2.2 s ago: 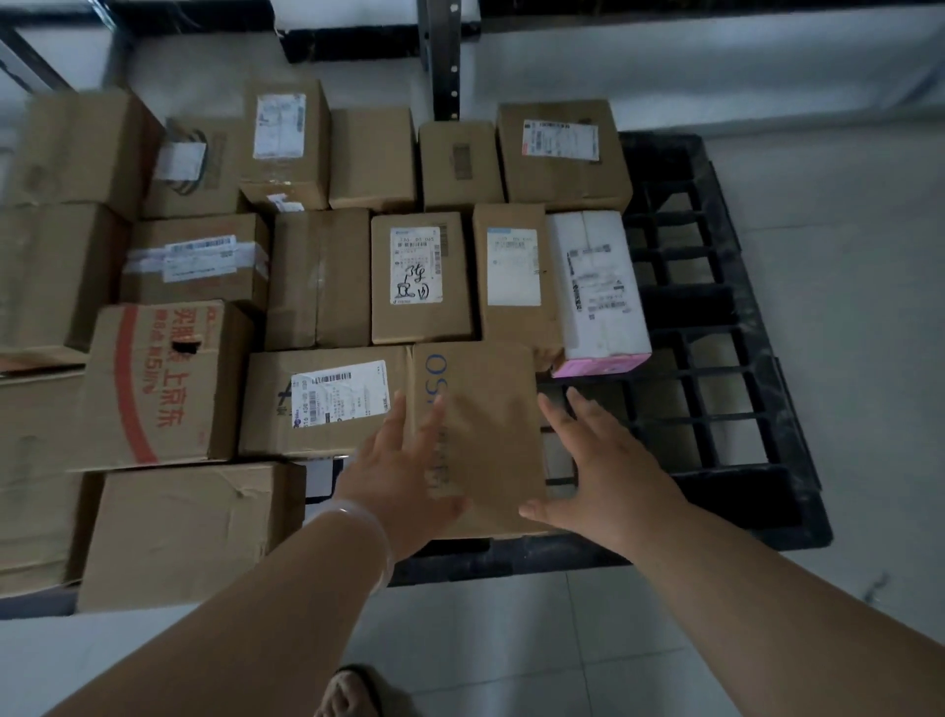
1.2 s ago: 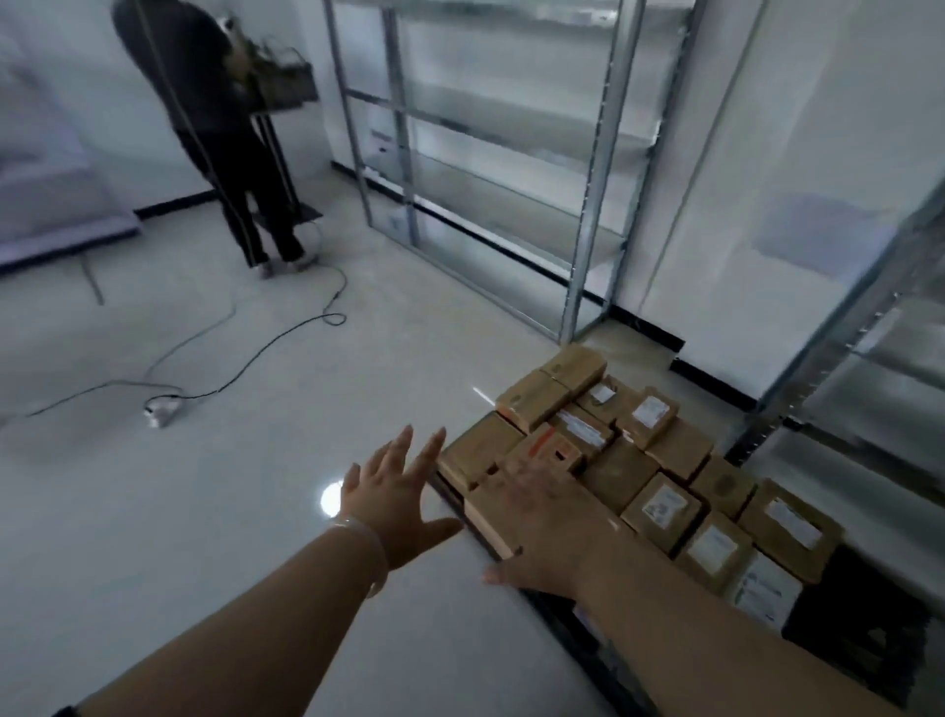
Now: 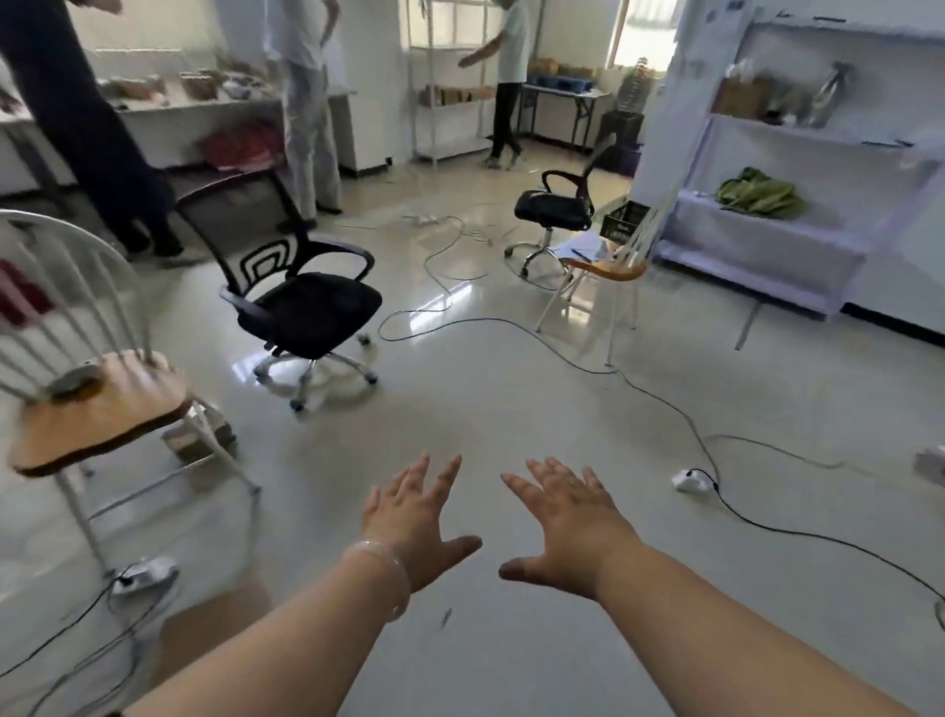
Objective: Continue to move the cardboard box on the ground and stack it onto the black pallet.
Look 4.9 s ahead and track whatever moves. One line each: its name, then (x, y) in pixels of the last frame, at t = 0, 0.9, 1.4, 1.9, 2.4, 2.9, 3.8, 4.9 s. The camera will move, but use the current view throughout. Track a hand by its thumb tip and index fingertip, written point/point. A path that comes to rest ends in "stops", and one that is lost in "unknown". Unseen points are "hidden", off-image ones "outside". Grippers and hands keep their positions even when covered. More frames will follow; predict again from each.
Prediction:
plain brown cardboard box: (207, 628) (207, 628) (207, 628) (207, 628) (207, 628) (206, 626) outside outside
left hand: (479, 530)/(453, 445) (163, 488)/(93, 452) (30, 493)/outside (78, 516)/outside (195, 581)/(146, 612) (241, 618)/(185, 645) (45, 546)/outside outside
right hand: (496, 559)/(504, 462) (191, 476)/(152, 414) (76, 479)/(3, 448) (97, 466)/(17, 475) (196, 550)/(145, 568) (238, 609)/(182, 621) (39, 535)/outside outside

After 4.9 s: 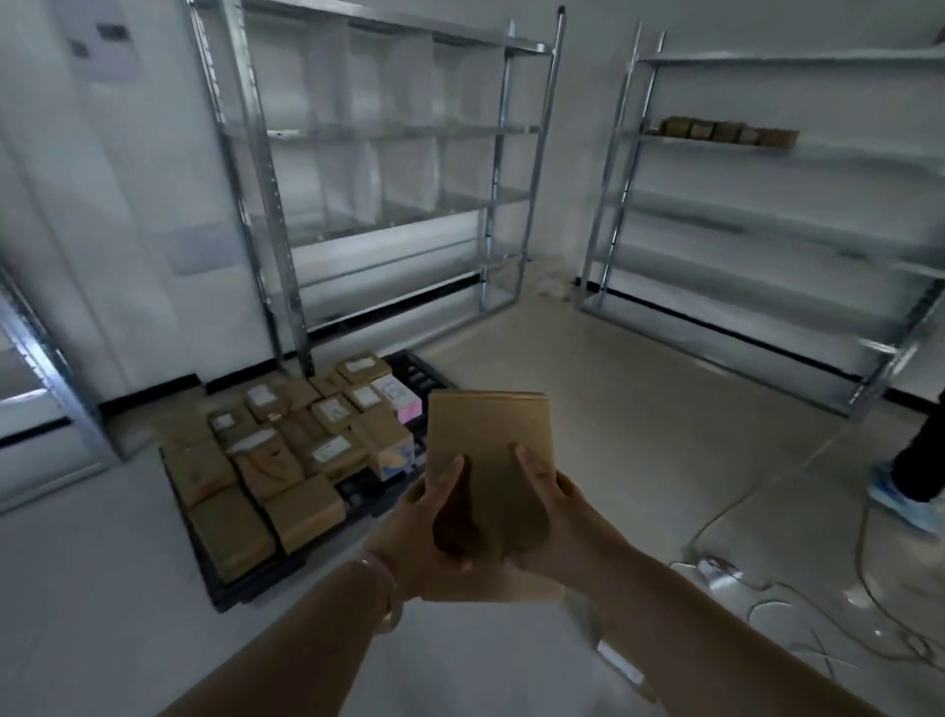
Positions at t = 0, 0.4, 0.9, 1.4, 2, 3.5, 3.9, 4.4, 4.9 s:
plain brown cardboard box: (492, 492) (472, 408) (444, 360) (442, 312) (476, 297) (408, 344) (403, 367) (400, 369) (391, 366)
left hand: (469, 555)/(452, 447) (460, 439)/(447, 370) (439, 374)/(423, 330) (430, 317)/(425, 285) (477, 294)/(461, 272) (417, 337)/(395, 325) (407, 359)/(390, 349) (413, 363)/(402, 350) (406, 358)/(394, 348)
right hand: (500, 560)/(521, 441) (485, 438)/(491, 359) (457, 368)/(454, 315) (445, 313)/(450, 275) (488, 288)/(479, 264) (416, 331)/(405, 316) (409, 354)/(400, 342) (417, 364)/(407, 351) (413, 358)/(402, 343)

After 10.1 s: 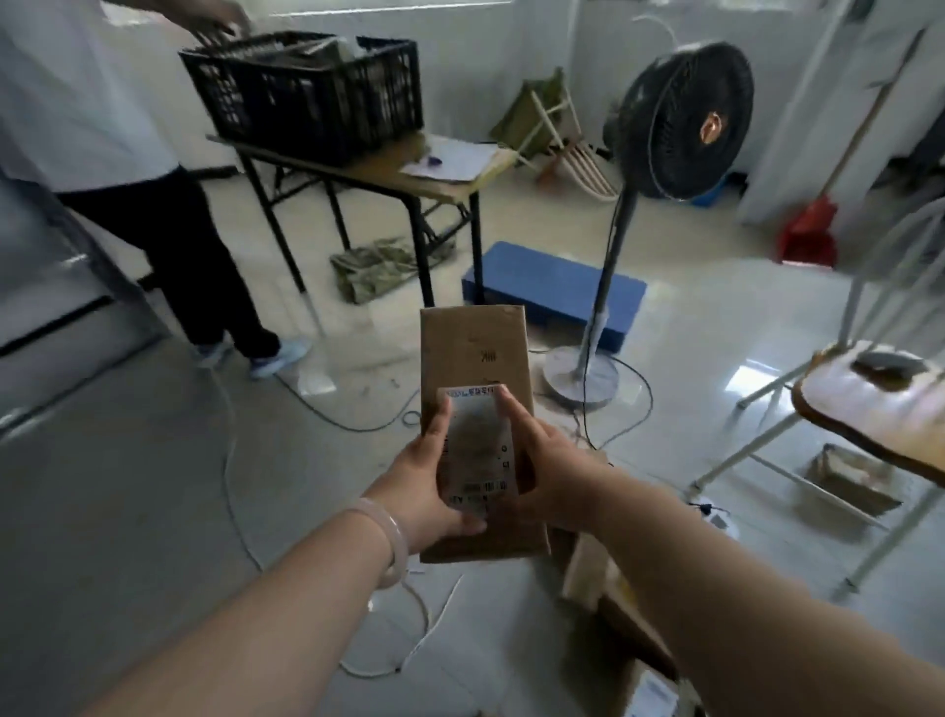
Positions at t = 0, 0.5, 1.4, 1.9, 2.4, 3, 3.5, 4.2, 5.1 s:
long cardboard box with white label: (478, 432) outside hidden hidden hidden outside outside outside outside
left hand: (486, 519)/(446, 384) outside unknown
right hand: (493, 510)/(497, 375) outside unknown

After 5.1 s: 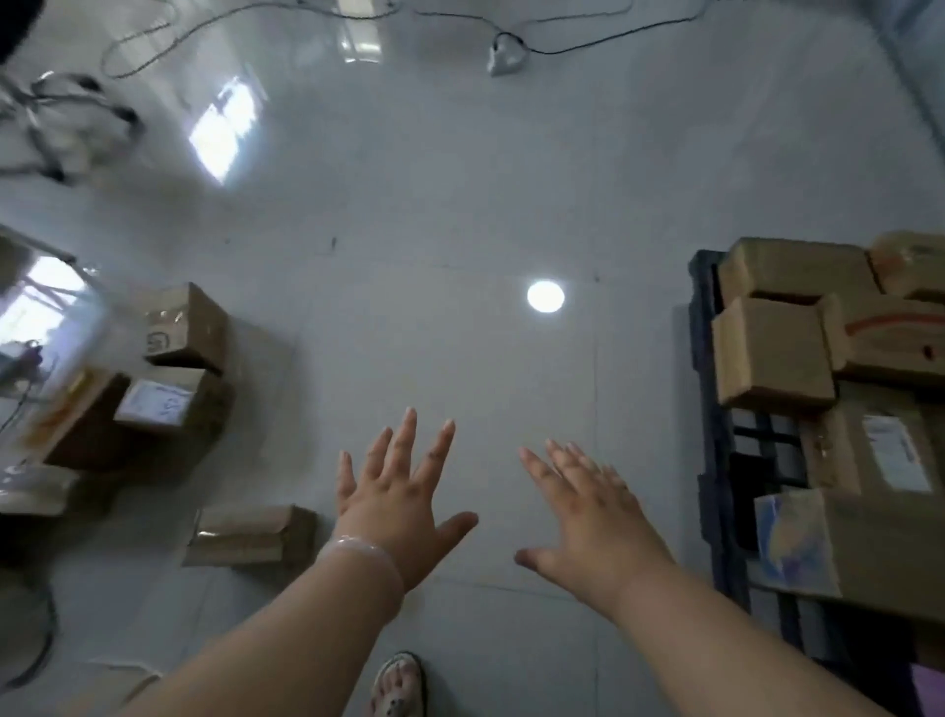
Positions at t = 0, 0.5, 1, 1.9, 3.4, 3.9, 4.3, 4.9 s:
small taped cardboard box: (251, 537) (251, 537) (251, 537) (246, 416) outside (888, 716) (876, 678) (876, 678)
left hand: (476, 503)/(445, 418) (186, 558)/(89, 513) (235, 548)/(160, 536) (292, 451)/(234, 404) outside (838, 689)/(880, 644) (819, 705)/(886, 686) (847, 695)/(933, 679)
right hand: (508, 542)/(522, 435) (238, 551)/(208, 458) (250, 519)/(228, 469) (256, 440)/(277, 395) outside outside (811, 713)/outside (846, 703)/(941, 703)

